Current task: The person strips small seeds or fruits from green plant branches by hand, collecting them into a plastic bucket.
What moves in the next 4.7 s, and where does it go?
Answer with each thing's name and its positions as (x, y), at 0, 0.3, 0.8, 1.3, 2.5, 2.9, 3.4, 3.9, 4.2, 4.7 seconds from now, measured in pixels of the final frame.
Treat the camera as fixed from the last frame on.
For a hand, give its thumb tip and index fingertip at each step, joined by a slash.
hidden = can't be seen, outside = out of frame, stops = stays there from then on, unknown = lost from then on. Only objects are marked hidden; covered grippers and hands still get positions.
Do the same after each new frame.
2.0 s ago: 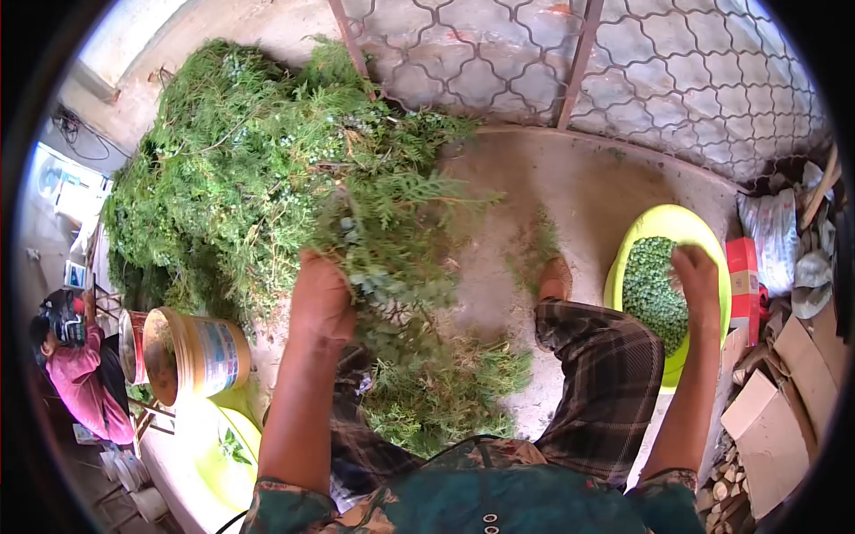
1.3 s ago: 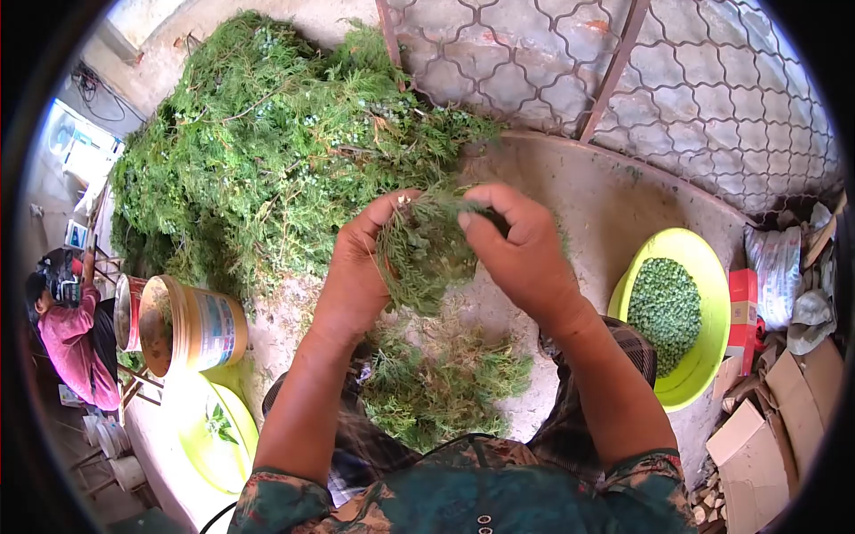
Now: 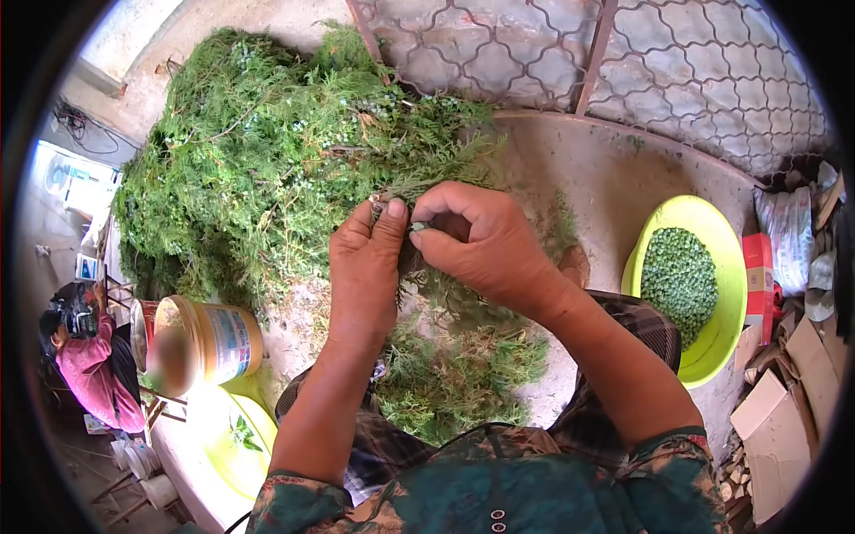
green cypress branch with seed cones: (434, 220) (410, 214) (415, 227) (427, 236) (421, 221) (416, 223) (418, 224) (428, 214) (419, 221) (414, 223)
handful of green seed cones: (419, 228) (477, 228) (459, 217) (555, 189) hidden (503, 238) hidden hidden hidden hidden
left hand: (398, 200)/(414, 207) (347, 186)/(359, 189) (370, 190)/(383, 200) (362, 190)/(372, 198) (399, 208)/(409, 209) (362, 198)/(364, 193) (382, 207)/(389, 206) (399, 214)/(403, 212) (376, 204)/(379, 203) (368, 205)/(370, 201)
right hand: (428, 238)/(429, 224) (480, 212)/(468, 216) (445, 221)/(455, 205) (536, 156)/(528, 163) (433, 246)/(444, 237) (484, 205)/(484, 227) (440, 224)/(444, 234) (446, 219)/(450, 230) (454, 216)/(455, 224) (459, 227)/(458, 227)

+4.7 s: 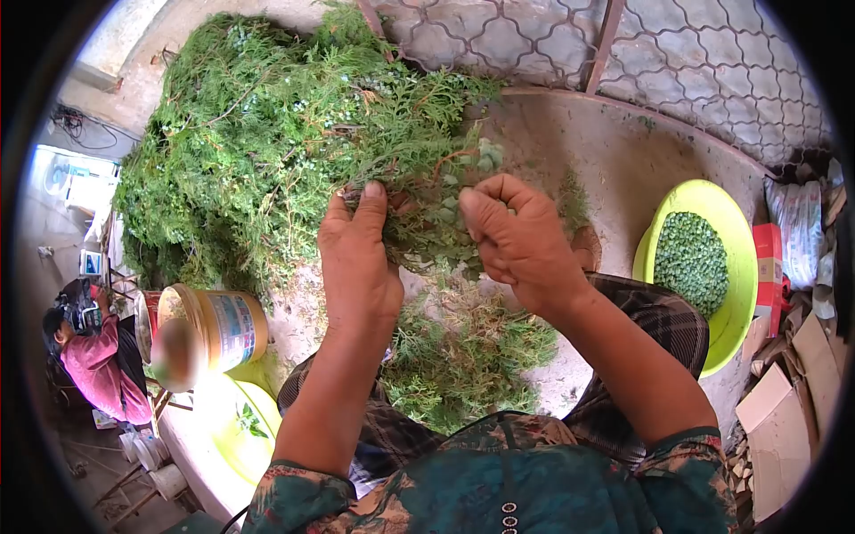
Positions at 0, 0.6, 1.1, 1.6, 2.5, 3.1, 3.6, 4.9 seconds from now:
green cypress branch with seed cones: (422, 200) (409, 203) (422, 203) (435, 205) (455, 203) (457, 220) (457, 235) (415, 206)
left hand: (371, 181)/(373, 177) (348, 175)/(353, 174) (383, 181)/(384, 181) (351, 178)/(354, 172) (397, 174)/(406, 170) (388, 176)/(398, 172) (414, 187)/(418, 185) (353, 171)/(353, 170)
right hand: (471, 205)/(471, 205) (463, 211)/(459, 227) (443, 230)/(444, 211) (767, 217)/(768, 206) (526, 198)/(526, 170) (696, 221)/(698, 209) (479, 234)/(497, 236) (603, 196)/(595, 195)

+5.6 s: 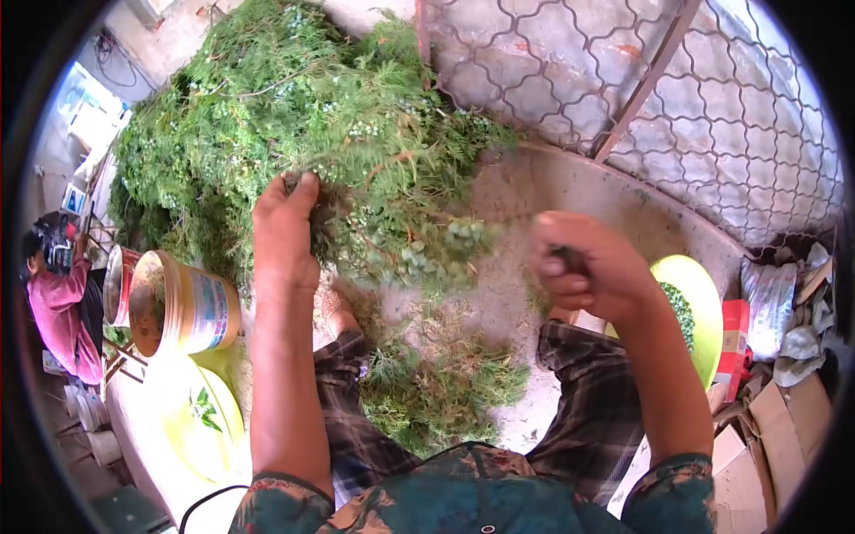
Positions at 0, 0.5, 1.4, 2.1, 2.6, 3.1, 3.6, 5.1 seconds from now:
green cypress branch with seed cones: (385, 220) (426, 229) (444, 291) (424, 286) (411, 270) (455, 286) (435, 283) (403, 285)
left hand: (320, 171)/(325, 169) (379, 170)/(387, 176) (437, 183)/(425, 182) (386, 176)/(379, 187) (359, 156)/(363, 167) (426, 179)/(420, 184) (399, 166)/(396, 176) (342, 161)/(346, 184)
right hand: (539, 233)/(548, 260) (463, 279)/(468, 251) (468, 255)/(465, 282) (452, 282)/(461, 304) (652, 281)/(639, 311) (561, 304)/(555, 268) (466, 284)/(471, 302) (685, 321)/(694, 303)

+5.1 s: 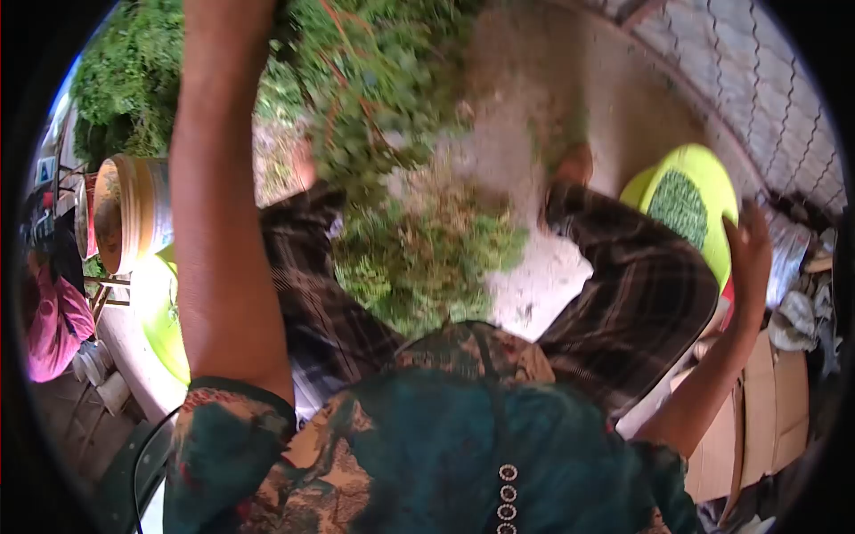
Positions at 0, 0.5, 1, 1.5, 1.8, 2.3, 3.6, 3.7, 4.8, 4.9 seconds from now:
green cypress branch with seed cones: (367, 87) (304, 144) (307, 149) (305, 151) (318, 65) (403, 64) (383, 34) (383, 36) (325, 38) (335, 37)
left hand: outside outside/(264, 4) outside outside outside outside outside outside outside outside
right hand: (727, 219)/(737, 202) (491, 266)/(486, 265) (478, 282)/(476, 280) (525, 135)/(516, 132) (522, 128)/(517, 125) (421, 49)/(405, 80) (451, 11)/(461, 22) (455, 2)/(465, 11) (803, 193)/(797, 185) (738, 214)/(749, 205)

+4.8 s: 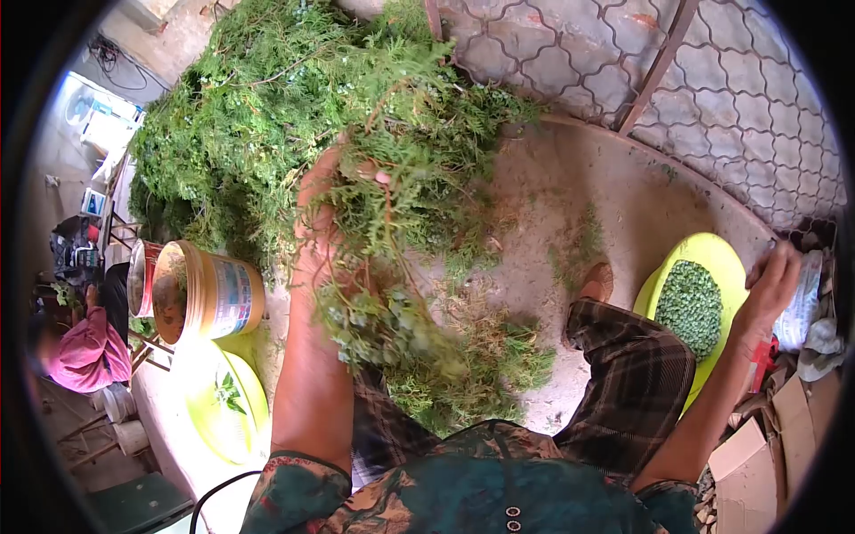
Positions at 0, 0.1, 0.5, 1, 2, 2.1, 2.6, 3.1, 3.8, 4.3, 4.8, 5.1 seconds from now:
green cypress branch with seed cones: (387, 227) (396, 234) (435, 243) (412, 242) (417, 265) (424, 266) (430, 259) (401, 272) (427, 225) (459, 191) (458, 185) (402, 253)
left hand: (326, 144)/(357, 148) (336, 145)/(363, 153) (385, 137)/(406, 164) (372, 141)/(395, 159) (418, 155)/(434, 158) (435, 159)/(455, 169) (419, 157)/(435, 175) (384, 173)/(404, 163) (413, 151)/(431, 160) (432, 185)/(436, 193) (428, 176)/(442, 177) (343, 149)/(382, 151)
right hand: (777, 247)/(772, 243) (735, 287)/(744, 274) (482, 228)/(488, 208) (500, 217)/(497, 241) (517, 225)/(511, 232) (493, 223)/(492, 227) (501, 227)/(490, 234) (466, 240)/(465, 253) (493, 214)/(485, 237) (460, 229)/(475, 239) (477, 247)/(472, 248) (480, 208)/(478, 232)

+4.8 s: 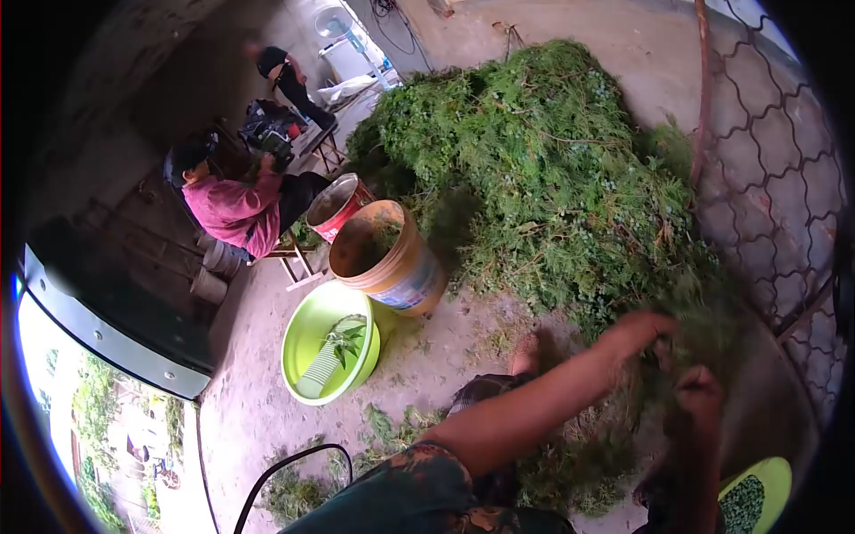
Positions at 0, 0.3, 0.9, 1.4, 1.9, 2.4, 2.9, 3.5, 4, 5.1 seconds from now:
green cypress branch with seed cones: (688, 340) (635, 365) (615, 359) (627, 380) (683, 365) (626, 347) (660, 384) (650, 380) (637, 356) (684, 401)
left hand: (676, 323)/(681, 328) (647, 273)/(662, 288) (647, 271)/(645, 279) (670, 294)/(665, 300) (706, 301)/(692, 308) (651, 295)/(665, 292) (681, 329)/(677, 316) (679, 331)/(684, 311) (656, 267)/(661, 272) (703, 334)/(698, 271)
right hand: (675, 388)/(671, 387) (699, 367)/(685, 380) (669, 385)/(657, 393) (666, 374)/(660, 369) (691, 375)/(689, 381) (731, 374)/(712, 381) (685, 371)/(682, 375) (680, 384)/(666, 397) unknown

